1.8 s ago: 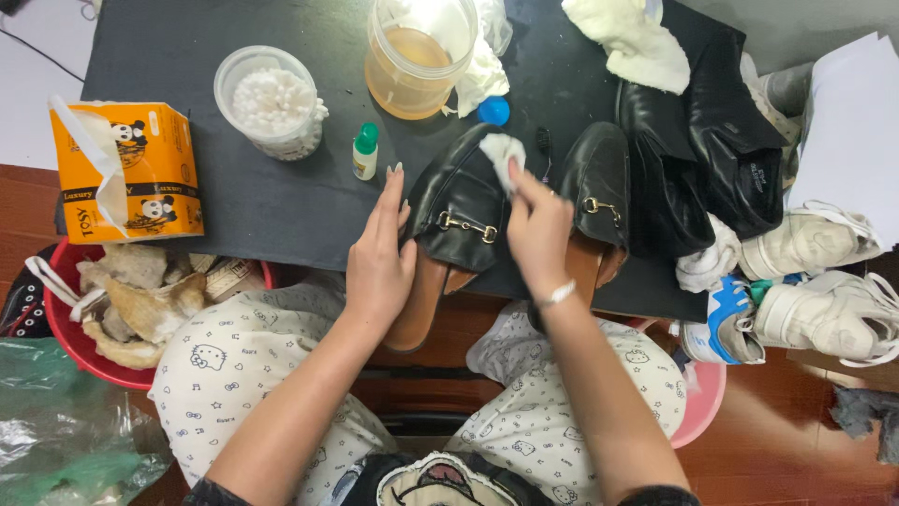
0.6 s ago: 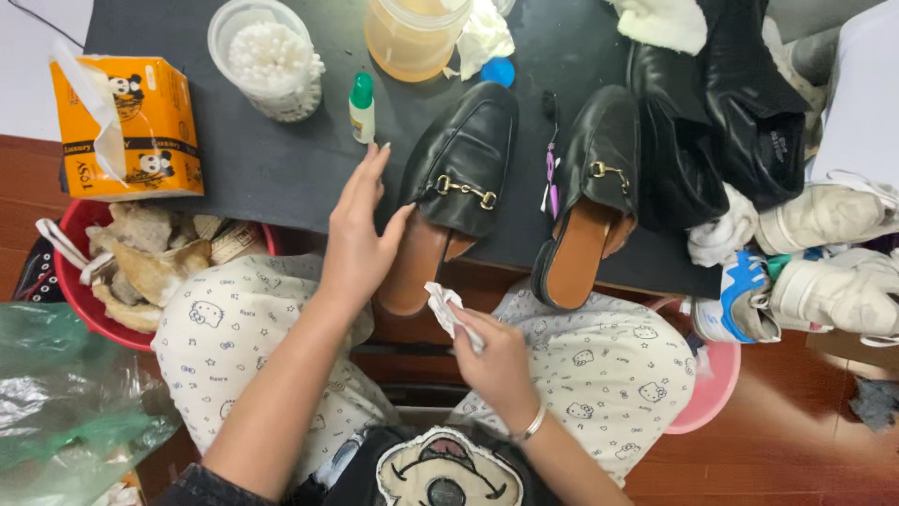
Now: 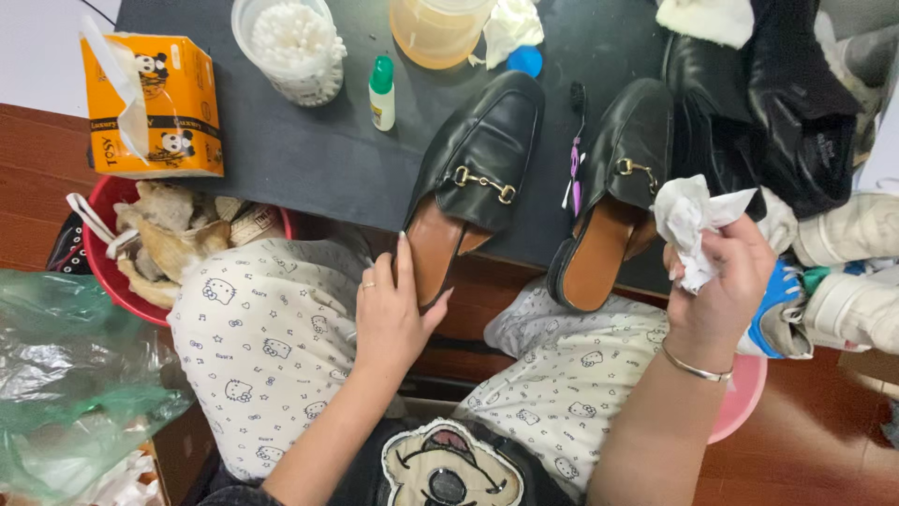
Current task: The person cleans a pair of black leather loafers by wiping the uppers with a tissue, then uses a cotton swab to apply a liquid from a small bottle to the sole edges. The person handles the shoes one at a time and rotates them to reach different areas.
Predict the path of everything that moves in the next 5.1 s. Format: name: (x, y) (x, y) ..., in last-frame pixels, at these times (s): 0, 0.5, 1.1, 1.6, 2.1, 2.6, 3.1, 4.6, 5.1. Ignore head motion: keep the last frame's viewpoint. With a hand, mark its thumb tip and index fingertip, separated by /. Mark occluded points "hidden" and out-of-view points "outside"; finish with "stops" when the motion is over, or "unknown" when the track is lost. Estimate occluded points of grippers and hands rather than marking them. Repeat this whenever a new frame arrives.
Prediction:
black leather loafer with gold buckle: (466, 183) (483, 177) (455, 160) (472, 162) (494, 163) (485, 153) (461, 163) (490, 267) (476, 281)
crumpled white tissue: (692, 222) (668, 213) (557, 186) stops
left hand: (443, 296)/(400, 241) (437, 285)/(432, 242) (431, 277)/(425, 237) (448, 257)/(454, 250) (454, 206)/(491, 163) (445, 210)/(476, 175) (467, 205)/(424, 137) (486, 251)/(484, 270) (475, 238)/(477, 268)
right hand: (708, 236)/(689, 209) (685, 228)/(666, 198) (517, 249)/(546, 198) (463, 290)/(465, 268) (526, 273)/(513, 288) (493, 279)/(505, 248) (473, 320)/(488, 268) (513, 265)/(534, 208) (516, 237)/(515, 208)

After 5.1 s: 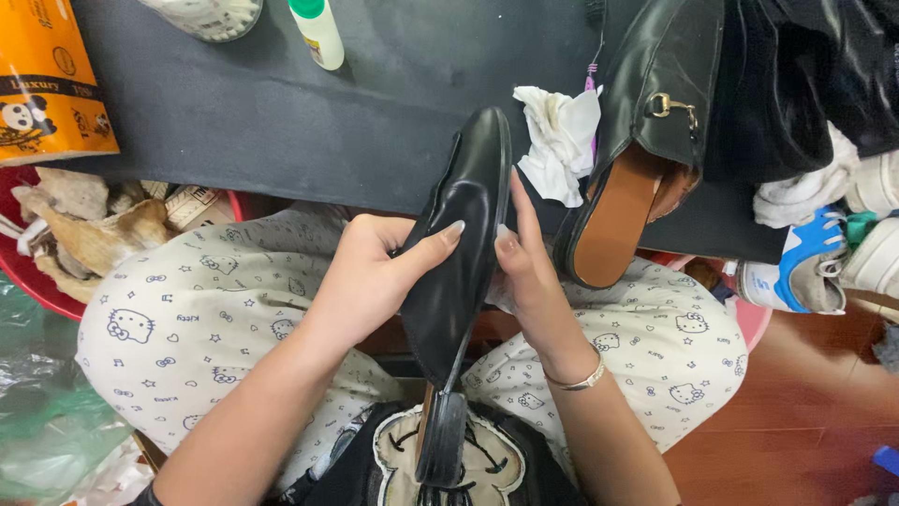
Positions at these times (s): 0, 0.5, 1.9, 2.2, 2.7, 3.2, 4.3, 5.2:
black leather loafer with gold buckle: (457, 281) (472, 258) (507, 168) (484, 160) (468, 183) (474, 205) (470, 211) (461, 219)
left hand: (452, 233)/(457, 269) (465, 249)/(463, 279) (438, 218)/(440, 138) (457, 204)/(463, 164) (441, 186)/(433, 143) (505, 137)/(488, 131) (456, 215)/(441, 221) (462, 195)/(447, 196)
right hand: (507, 234)/(507, 174) (497, 257)/(530, 166) (511, 250)/(521, 278) (465, 249)/(457, 259) (454, 272)/(451, 280) (441, 297)/(446, 294) (477, 230)/(527, 118) (473, 213)/(505, 133)

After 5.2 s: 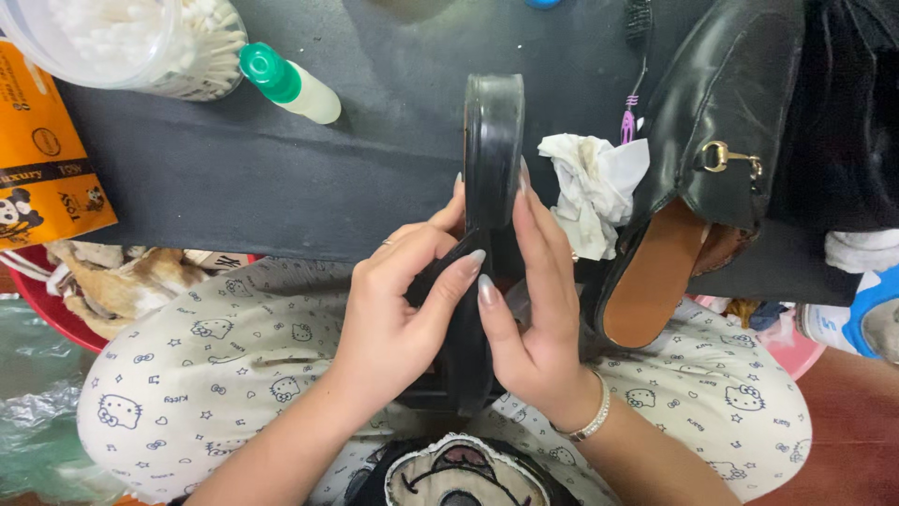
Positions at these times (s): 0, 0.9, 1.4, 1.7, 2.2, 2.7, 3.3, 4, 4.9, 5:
black leather loafer with gold buckle: (480, 246) (485, 247) (492, 272) (492, 283) (484, 285) (500, 286) (473, 300) stops
crumpled white tissue: (594, 188) (594, 188) (594, 188) (594, 188) (577, 203) (574, 185) (636, 227) (816, 122) stops
flat folded white tissue: outside outside outside outside outside outside outside hidden (467, 354) (472, 361)
left hand: (475, 263)/(458, 261) (464, 261)/(461, 266) (484, 245)/(470, 239) (493, 262)/(459, 253) (479, 225)/(458, 232) (499, 211)/(461, 193) (576, 402)/(587, 326) unknown
right hand: (488, 280)/(525, 196) (497, 290)/(532, 202) (519, 256)/(558, 160) (626, 236)/(638, 174) (633, 216)/(653, 173) (619, 206)/(632, 213) (748, 272)/(763, 274) (644, 350)/(655, 283) (523, 448)/(500, 408) (514, 461)/(498, 425)

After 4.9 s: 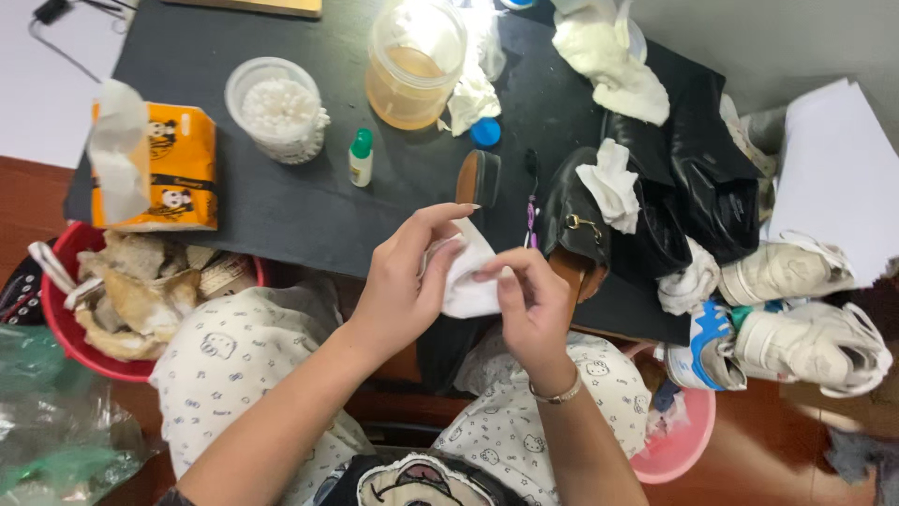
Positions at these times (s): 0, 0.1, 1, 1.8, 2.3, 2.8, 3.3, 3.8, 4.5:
flat folded white tissue: (465, 273) (469, 274) (452, 248) (428, 240) (346, 188) (347, 214) stops
small translucent squeeze bottle: (361, 167) (361, 167) (361, 167) (361, 167) (361, 167) (361, 167) (361, 167) (361, 167) (362, 189)
green bottle cap: (362, 142) (362, 142) (362, 142) (362, 142) (362, 142) (362, 142) (362, 142) (362, 142) (376, 155)
left hand: (455, 246)/(464, 212) (463, 250)/(471, 212) (475, 253)/(491, 225) (446, 241)/(439, 245) (419, 206)/(419, 181) (488, 264)/(494, 234) (468, 244)/(479, 234) (380, 210)/(398, 210) (303, 197)/(319, 203)
right hand: (502, 271)/(488, 270) (499, 271)/(489, 271) (490, 260)/(491, 269) (548, 243)/(547, 262) (525, 235)/(513, 246) (494, 254)/(493, 258) (519, 245)/(482, 256) (501, 179)/(469, 180) (335, 156)/(357, 150)

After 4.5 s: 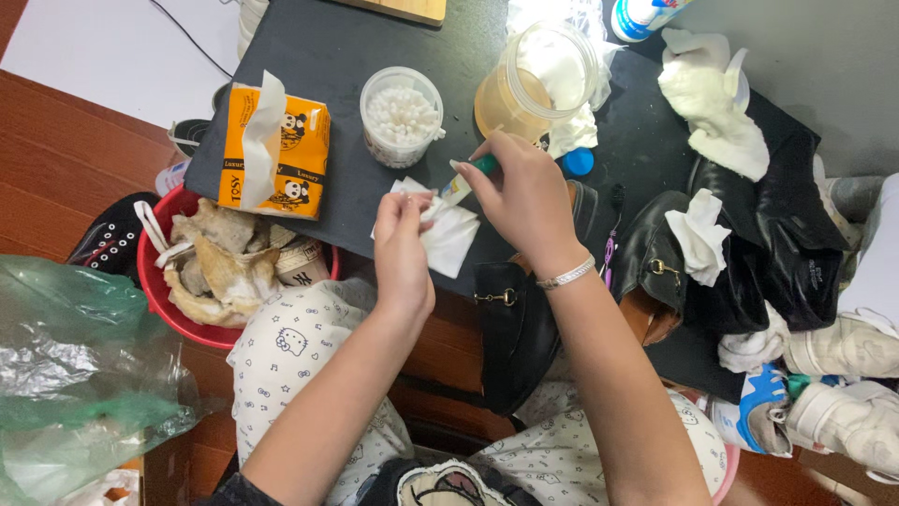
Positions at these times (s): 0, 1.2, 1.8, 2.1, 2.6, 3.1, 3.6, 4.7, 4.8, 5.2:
small translucent squeeze bottle: (452, 194) (464, 217) (468, 217) (471, 220) (477, 227) (488, 235) (493, 237) (547, 224) (559, 225) (582, 206)
green bottle cap: (483, 166) (590, 246) stops
white cotton swab: hidden hidden hidden hidden hidden hidden (606, 262) (623, 214) (616, 214) (650, 228)
left hand: (411, 197)/(424, 205) (451, 164)/(449, 187) (453, 165)/(453, 186) (452, 164)/(451, 187) (462, 171)/(459, 192) (475, 175)/(469, 196) (485, 180)/(479, 197) (563, 118)/(554, 143) (574, 122)/(563, 149) (543, 133)/(552, 135)
right hand: (460, 166)/(482, 163) (597, 263)/(616, 227) (603, 266)/(626, 265) (602, 278)/(616, 281) (600, 270)/(617, 277) (609, 297)/(617, 286) (608, 267)/(617, 274) (565, 262)/(607, 211) (564, 240)/(602, 204) (618, 235)/(643, 217)

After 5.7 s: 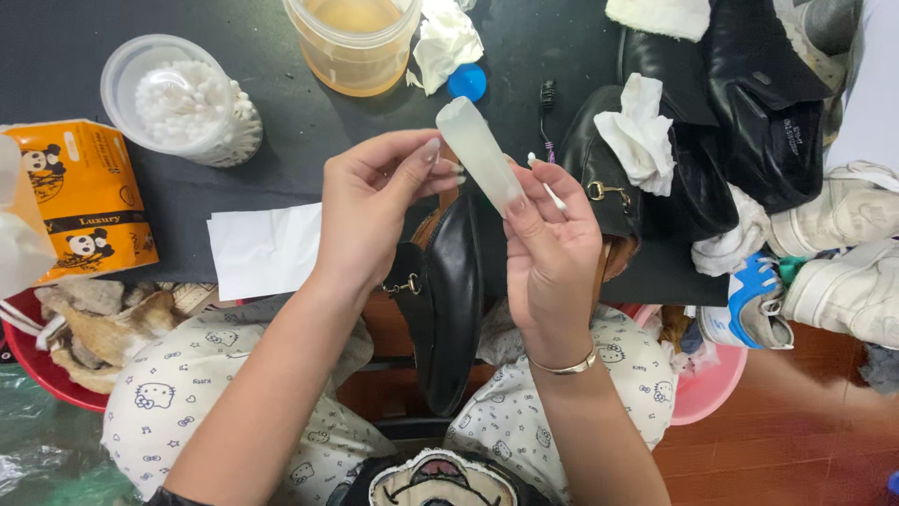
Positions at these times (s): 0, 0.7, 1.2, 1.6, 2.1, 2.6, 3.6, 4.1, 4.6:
small translucent squeeze bottle: (479, 155) (450, 162) (405, 138) (397, 137) (398, 142) (391, 141) (401, 138) stops
white cotton swab: (546, 183) (530, 183) (563, 215) (552, 215) (542, 210) (535, 209) (530, 200) stops
left hand: (426, 147)/(443, 137) (469, 193)/(471, 163) (417, 160)/(413, 133) (417, 154)/(414, 142) (418, 157)/(415, 145) (418, 146)/(418, 134) (429, 157)/(418, 142) (422, 149)/(414, 138) (415, 148)/(412, 138)
right hand: (518, 203)/(535, 169) (498, 204)/(514, 166) (592, 232)/(563, 234) (587, 219)/(543, 226) (577, 213)/(535, 217) (567, 213)/(525, 217) (555, 201)/(519, 203) (548, 197)/(516, 194) (548, 196)/(515, 198)

